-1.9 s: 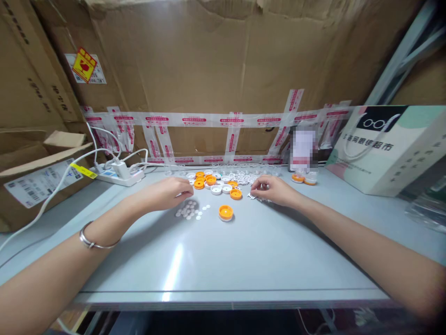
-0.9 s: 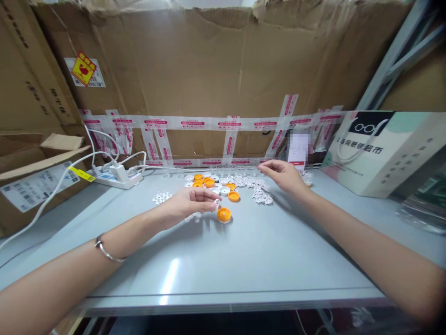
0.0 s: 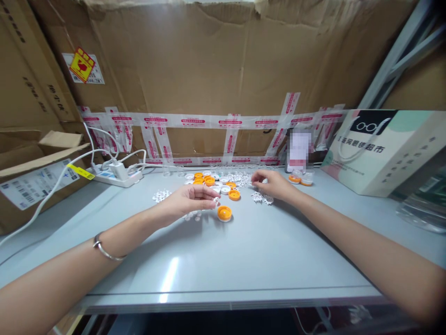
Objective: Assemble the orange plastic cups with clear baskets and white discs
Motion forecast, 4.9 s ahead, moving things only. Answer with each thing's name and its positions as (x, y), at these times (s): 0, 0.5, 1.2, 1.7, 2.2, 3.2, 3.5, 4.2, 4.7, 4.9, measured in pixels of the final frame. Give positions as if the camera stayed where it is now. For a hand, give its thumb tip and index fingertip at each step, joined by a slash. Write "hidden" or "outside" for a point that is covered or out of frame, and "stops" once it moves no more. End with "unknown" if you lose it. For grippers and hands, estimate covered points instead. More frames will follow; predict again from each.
white basket holder stem: (217, 201) (216, 201) (215, 194) (216, 194) (218, 198) (220, 201) (217, 200) (210, 193) (209, 192) (211, 197)
white perforated basket cover: hidden (240, 184) (228, 193) (224, 191) (222, 198) (223, 200) (220, 200) hidden hidden hidden
white perforated basket cover: hidden hidden hidden hidden hidden hidden hidden (253, 194) (255, 185) (250, 182)
left hand: (217, 206)/(220, 198) (216, 205)/(219, 197) (217, 200)/(217, 192) (218, 200)/(220, 191) (219, 201)/(224, 193) (221, 204)/(223, 204) (219, 204)/(224, 198) (211, 196)/(213, 188) stops
right hand: (253, 184)/(252, 184) (242, 185)/(239, 183) (231, 194)/(228, 196) (228, 193)/(228, 191) (223, 197)/(219, 195) (223, 201)/(222, 199) (223, 198)/(221, 194) (254, 194)/(257, 194) (253, 186)/(259, 185) (249, 185)/(251, 181)

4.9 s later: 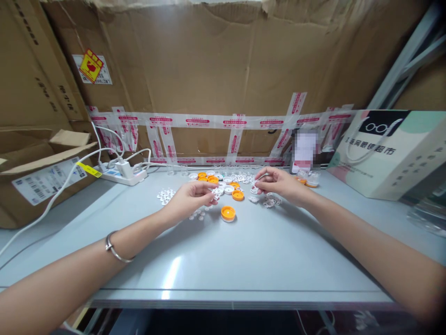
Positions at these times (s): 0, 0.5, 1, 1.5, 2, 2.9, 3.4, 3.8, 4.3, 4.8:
white basket holder stem: (215, 196) (222, 198) (226, 203) (225, 204) (225, 204) (226, 200) (229, 202) (228, 203) (230, 204) (237, 193)
white perforated basket cover: (255, 182) (242, 187) (229, 202) (227, 203) (226, 204) (229, 199) (230, 202) (229, 203) (231, 203) (237, 192)
left hand: (217, 195)/(219, 188) (222, 199)/(222, 196) (225, 201)/(226, 202) (226, 203)/(227, 201) (225, 202)/(225, 201) (226, 206)/(228, 197) (228, 208)/(229, 200) (228, 209)/(227, 204) (228, 210)/(226, 209) (226, 209)/(225, 200)
right hand: (253, 186)/(255, 181) (246, 189)/(240, 182) (232, 201)/(228, 196) (230, 204)/(225, 199) (230, 206)/(226, 200) (235, 199)/(229, 192) (235, 198)/(234, 197) (234, 200)/(233, 200) (231, 206)/(231, 198) (237, 190)/(233, 185)

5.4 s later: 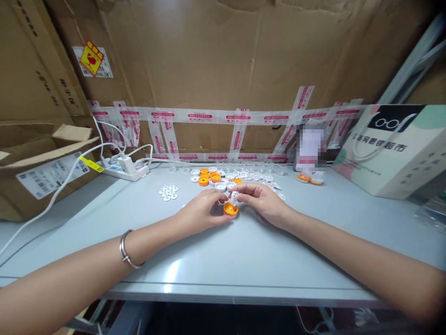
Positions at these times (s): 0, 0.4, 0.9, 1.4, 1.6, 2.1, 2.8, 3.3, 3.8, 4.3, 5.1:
clear plastic cup: hidden hidden hidden hidden hidden (173, 167) (175, 165) (176, 164) (208, 168) (235, 200) (232, 202)
left hand: (232, 218)/(231, 206) (234, 215)/(232, 207) (233, 215)/(230, 207) (233, 215)/(232, 208) (232, 215)/(232, 208) (234, 216)/(229, 209) (189, 163)/(188, 160) (177, 164)/(176, 159) (206, 166)/(204, 156) (234, 205)/(237, 198) (232, 207)/(234, 204)
right hand: (234, 197)/(229, 192) (231, 202)/(227, 199) (231, 204)/(227, 201) (229, 207)/(226, 204) (231, 206)/(226, 201) (235, 215)/(235, 209) (232, 220)/(229, 201) (233, 219)/(232, 206) (232, 219)/(232, 208) (231, 217)/(232, 213) (230, 218)/(229, 213)

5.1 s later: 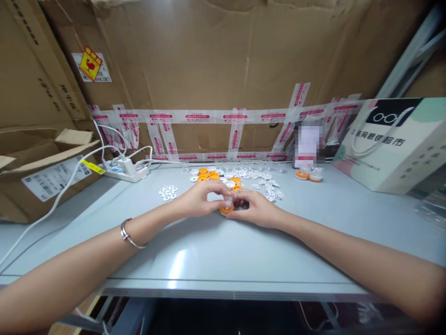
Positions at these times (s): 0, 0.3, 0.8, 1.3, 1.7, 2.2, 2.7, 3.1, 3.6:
orange plastic cup: (226, 210) (228, 208) (227, 208) (227, 208) (227, 210) (230, 196) (231, 186) stops
white basket holder stem: (228, 202) (227, 200) (226, 199) (226, 198) (226, 201) (230, 189) (230, 177) stops
clear plastic cup: (228, 200) (227, 198) (226, 197) (226, 196) (226, 199) (231, 187) (230, 175) stops
left hand: (229, 205)/(231, 202) (233, 209)/(231, 197) (234, 214)/(230, 193) (231, 210)/(232, 194) (229, 207)/(234, 202) (230, 202)/(231, 194) (233, 187)/(237, 184) (234, 188)/(242, 185) (233, 188)/(242, 185)
right hand: (227, 216)/(227, 211) (226, 215)/(229, 210) (227, 215)/(230, 211) (227, 215)/(229, 212) (226, 214)/(227, 211) (228, 205)/(228, 197) (235, 189)/(237, 182) (237, 188)/(236, 183) (239, 187)/(237, 180)

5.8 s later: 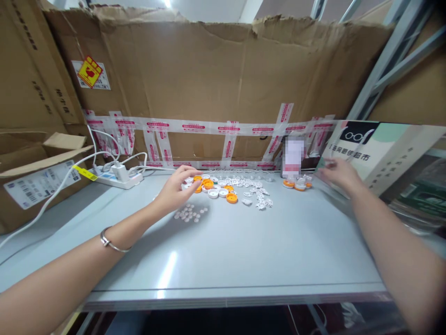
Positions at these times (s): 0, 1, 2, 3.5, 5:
small white disc: hidden (169, 198) (230, 225) (230, 226) hidden
white plastic cup: (190, 185) (190, 185) (190, 185) (188, 186) (220, 224)
left hand: (201, 182)/(205, 175) (168, 201)/(169, 200) (227, 225)/(230, 226) (187, 189)/(185, 190) (221, 229)/(224, 215)
right hand: (317, 168)/(320, 161) (246, 188)/(248, 194) (245, 187)/(245, 192) (246, 188)/(246, 193) (244, 192)/(244, 196)

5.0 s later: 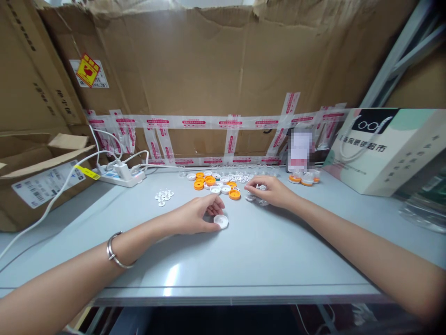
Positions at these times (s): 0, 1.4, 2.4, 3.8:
left hand: (222, 227)/(225, 212) (151, 189)/(150, 189) (221, 211)/(221, 213) (213, 218)/(220, 219)
right hand: (246, 188)/(247, 193) (235, 217)/(232, 211) (224, 223)/(222, 213) (228, 218)/(224, 218)

